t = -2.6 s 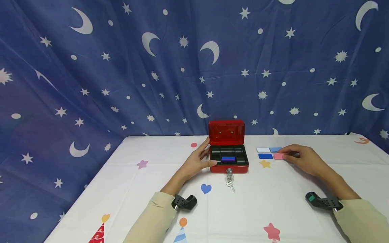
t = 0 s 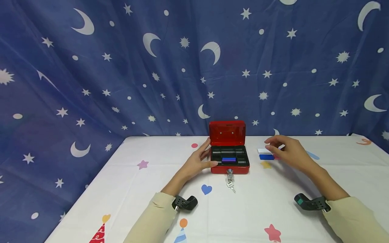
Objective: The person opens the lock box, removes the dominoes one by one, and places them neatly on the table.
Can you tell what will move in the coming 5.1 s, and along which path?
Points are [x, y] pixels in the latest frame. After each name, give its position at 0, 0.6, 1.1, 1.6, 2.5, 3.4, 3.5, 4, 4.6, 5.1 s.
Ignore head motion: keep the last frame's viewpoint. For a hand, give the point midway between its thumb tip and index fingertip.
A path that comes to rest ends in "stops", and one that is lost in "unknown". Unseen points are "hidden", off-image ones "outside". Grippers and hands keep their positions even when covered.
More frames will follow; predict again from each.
purple domino: [229, 159] [229, 159] [229, 159] [229, 159] [228, 159] [230, 156] [231, 155] [232, 154] [232, 154] [242, 145]
right hand: [264, 145] [244, 147] [233, 153] [230, 160] [229, 162] [232, 156] [233, 155] [234, 154] [233, 155] [244, 146]

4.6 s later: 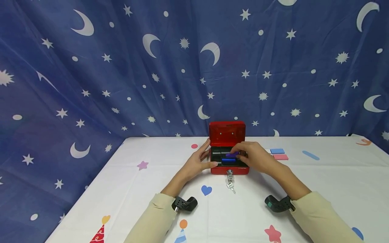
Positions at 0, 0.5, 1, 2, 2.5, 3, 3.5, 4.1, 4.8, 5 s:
purple domino: [232, 155] [241, 145] [259, 149] [270, 164] stops
right hand: [233, 156] [244, 147] [261, 150] [271, 164] [270, 164] [270, 164] [271, 164] [269, 160] [260, 156] [256, 155]

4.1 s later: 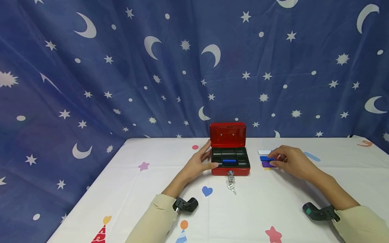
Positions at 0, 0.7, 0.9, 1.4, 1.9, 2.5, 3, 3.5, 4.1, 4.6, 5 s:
blue domino: [229, 161] [229, 161] [229, 161] [229, 161] [229, 161] [229, 161] [229, 161] [228, 161] [229, 161] [230, 159] [237, 153]
right hand: [270, 161] [261, 157] [257, 156] [245, 155] [236, 158] [232, 162] [232, 162] [232, 163] [232, 162] [234, 160] [241, 154]

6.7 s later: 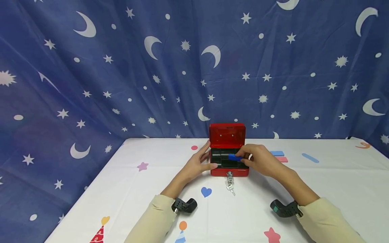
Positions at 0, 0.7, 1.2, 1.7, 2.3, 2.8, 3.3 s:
blue domino: [235, 158] [244, 151] [267, 153] [279, 160] [285, 165] stops
right hand: [238, 160] [249, 152] [271, 154] [282, 161] [288, 165] stops

